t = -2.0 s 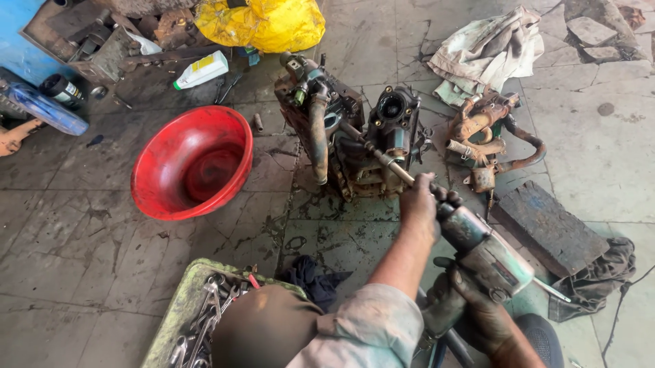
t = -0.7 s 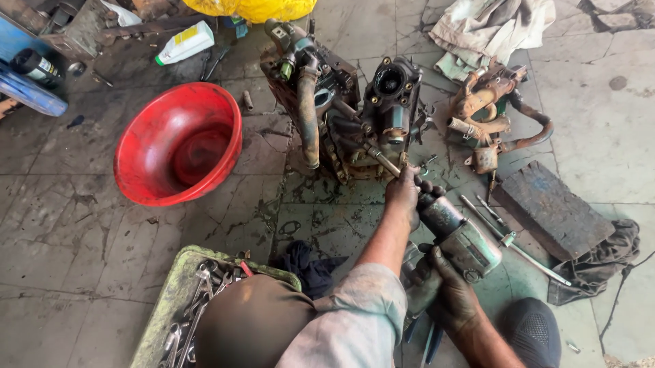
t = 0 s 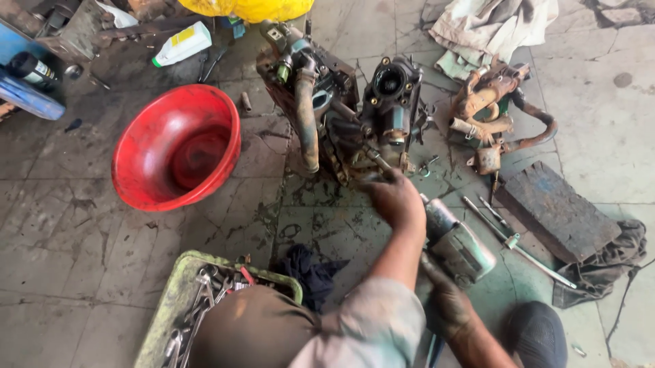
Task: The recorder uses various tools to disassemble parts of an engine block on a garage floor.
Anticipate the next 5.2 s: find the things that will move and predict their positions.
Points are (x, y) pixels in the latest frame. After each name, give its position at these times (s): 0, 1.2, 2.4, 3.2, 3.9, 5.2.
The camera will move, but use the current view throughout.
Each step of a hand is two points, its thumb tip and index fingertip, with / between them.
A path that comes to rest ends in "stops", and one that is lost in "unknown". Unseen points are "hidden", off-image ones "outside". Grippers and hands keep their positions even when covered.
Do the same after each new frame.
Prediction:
pneumatic impact wrench: (455, 247) (457, 236) (483, 260) stops
socket with extension bar: (381, 164) (378, 161) (398, 166) stops
small sledge hammer: hidden hidden (403, 260) (434, 210) (430, 228) (426, 270)
left hand: (392, 169)/(374, 174) (392, 150)/(402, 161) (391, 147)/(398, 149) (389, 149)/(391, 149) (383, 146)/(383, 141) (371, 124)/(373, 129)
right hand: (424, 258)/(415, 249) (434, 244)/(425, 253) (412, 284)/(419, 277) (415, 196)/(415, 205) (412, 205)/(413, 213) (438, 277)/(435, 290)

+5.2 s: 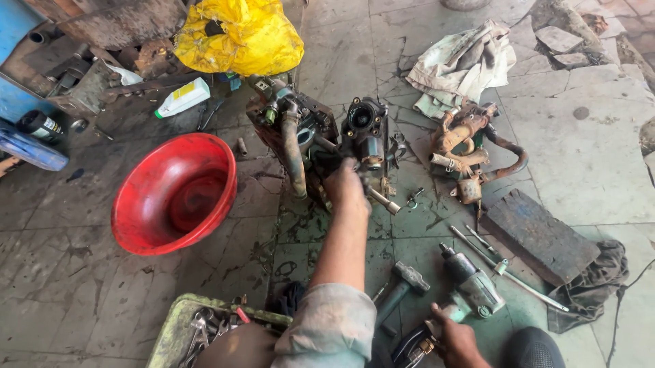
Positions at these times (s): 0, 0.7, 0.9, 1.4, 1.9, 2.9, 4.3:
pneumatic impact wrench: (473, 286) (461, 288) (467, 288) (456, 269) (455, 261) (450, 257) (450, 235)
left hand: (354, 159)/(356, 164) (429, 228)/(429, 240) (411, 232)/(392, 242) (435, 225)/(424, 243) (421, 225)/(426, 223) (393, 221)/(402, 218) (393, 108)/(358, 103)
right hand: (433, 306)/(433, 320) (434, 303)/(433, 309) (442, 300)/(439, 300) (430, 294)/(427, 283) (434, 270)/(422, 278) (430, 267)/(421, 277) (425, 252)/(423, 264)

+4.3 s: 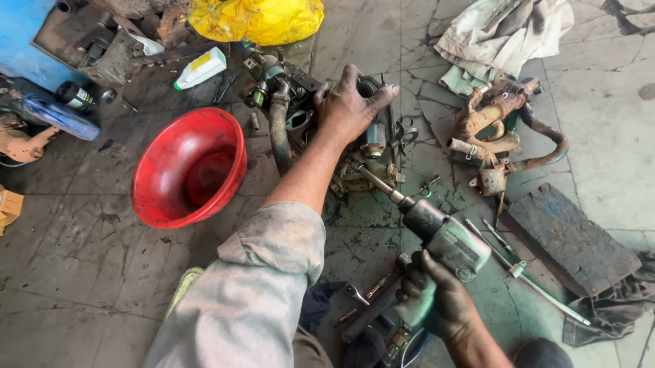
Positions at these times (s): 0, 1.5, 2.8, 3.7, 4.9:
pneumatic impact wrench: (447, 245) (447, 246) (448, 294) (461, 325) (448, 289)
socket with extension bar: (379, 183) (379, 184) (411, 222) (447, 248) (398, 218)
left hand: (397, 90)/(361, 81) (397, 90)/(358, 80) (394, 189)/(398, 189) (442, 221)/(453, 218) (410, 225)/(419, 230)
right hand: (423, 256)/(421, 268) (421, 257)/(411, 262) (422, 305)/(418, 326) (442, 213)/(444, 205) (439, 295)/(430, 305)

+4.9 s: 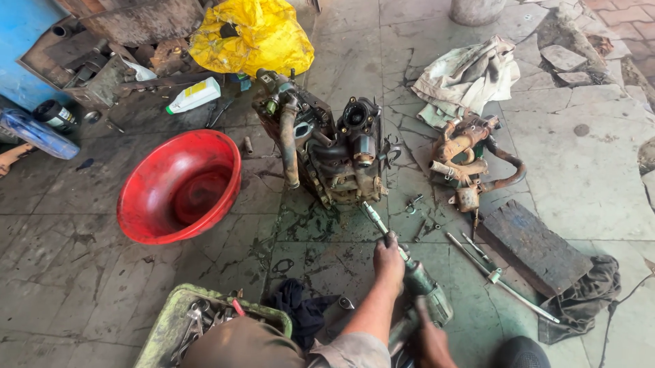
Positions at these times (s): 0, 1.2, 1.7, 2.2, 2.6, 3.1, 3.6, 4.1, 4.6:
pneumatic impact wrench: (426, 296) (417, 255) (416, 254) (417, 249) (417, 251) (416, 257) (471, 297) (459, 292) (459, 292)
socket with extension bar: (382, 226) (364, 204) (363, 203) (359, 198) (373, 203) (362, 207) (369, 207) (372, 209) (365, 209)
small sledge hammer: (343, 323) (343, 323) (343, 323) (343, 323) (343, 323) (343, 323) (343, 323) (391, 282) (379, 262)
left hand: (392, 233)/(399, 239) (370, 202)/(377, 210) (373, 201)/(375, 210) (369, 196)/(374, 203) (346, 182)/(329, 177) (367, 201)/(377, 209) (362, 195)/(372, 203) (366, 194)/(372, 200) (360, 193)/(365, 197)
right hand: (418, 301)/(410, 313) (405, 258)/(390, 262) (403, 260)/(389, 262) (398, 259)/(388, 260) (402, 258)/(388, 260) (401, 266)/(388, 268) (453, 291)/(437, 300) (378, 305)/(390, 323) (392, 267)/(392, 266)

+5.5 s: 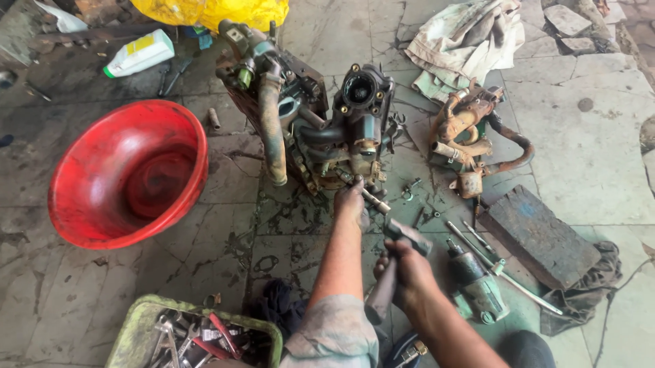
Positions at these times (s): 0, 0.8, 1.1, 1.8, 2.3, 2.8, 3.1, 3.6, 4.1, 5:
pneumatic impact wrench: (477, 288) (487, 290) (486, 288) (455, 254) (445, 247) (443, 246) (438, 243) (438, 239) stops
socket with extension bar: (369, 197) (372, 194) (370, 188) (370, 188) (363, 187) (363, 186) (359, 187) (360, 184) stops
small sledge hammer: (396, 256) (393, 283) (393, 283) (393, 283) (393, 283) hidden hidden hidden hidden hidden
left hand: (364, 179)/(368, 181) (360, 177)/(364, 179) (364, 206)/(372, 220) (401, 213)/(402, 211) (378, 196)/(393, 198) (382, 187)/(391, 199) (381, 187)/(386, 201) (379, 185)/(382, 197) stops
right hand: (390, 242)/(393, 247) (450, 308)/(461, 314) (466, 287)/(459, 287) (428, 268)/(427, 273) (417, 261)/(414, 271) (431, 251)/(414, 259) (422, 250)/(411, 257) (418, 247)/(406, 252) stops

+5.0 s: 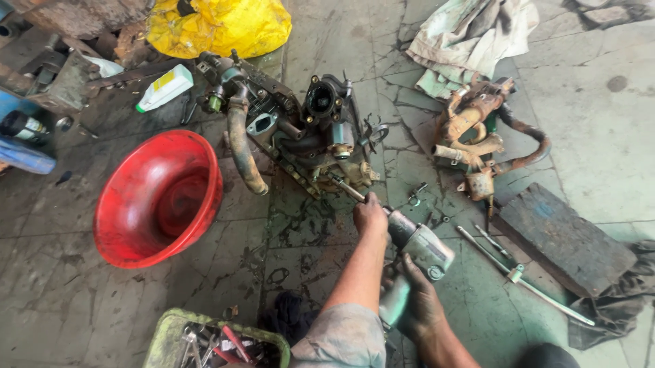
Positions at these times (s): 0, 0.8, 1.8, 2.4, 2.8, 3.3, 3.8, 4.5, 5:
pneumatic impact wrench: (422, 248) (422, 245) (421, 241) (421, 237) (419, 235) (423, 234) (419, 230) stops
right hand: (404, 257)/(394, 265) (409, 257)/(396, 260) (405, 250)/(395, 257) (420, 248)/(409, 247) (436, 248)/(404, 252) (410, 241)/(396, 250) (402, 237)/(394, 247) stops

